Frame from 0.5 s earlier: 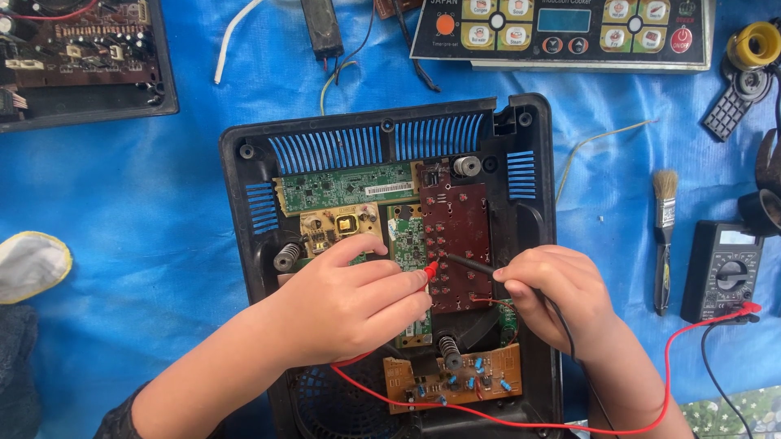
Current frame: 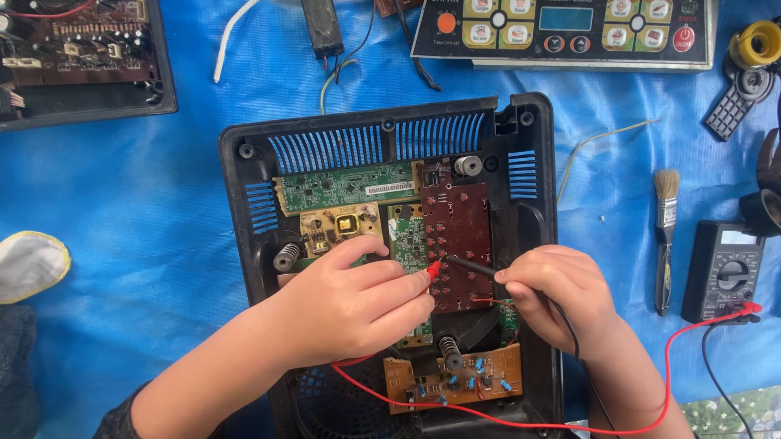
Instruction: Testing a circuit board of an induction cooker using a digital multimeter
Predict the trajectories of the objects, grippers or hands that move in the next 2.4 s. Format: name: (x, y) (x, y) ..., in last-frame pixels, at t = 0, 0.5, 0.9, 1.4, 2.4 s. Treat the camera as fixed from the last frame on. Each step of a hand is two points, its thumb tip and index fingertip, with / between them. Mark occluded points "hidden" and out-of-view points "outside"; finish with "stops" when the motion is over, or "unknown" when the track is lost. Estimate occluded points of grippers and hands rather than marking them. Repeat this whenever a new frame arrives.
left hand: (427, 295)/(412, 304) (428, 295)/(416, 305) (425, 296)/(415, 302) (410, 299)/(418, 301) (414, 300)/(417, 304)

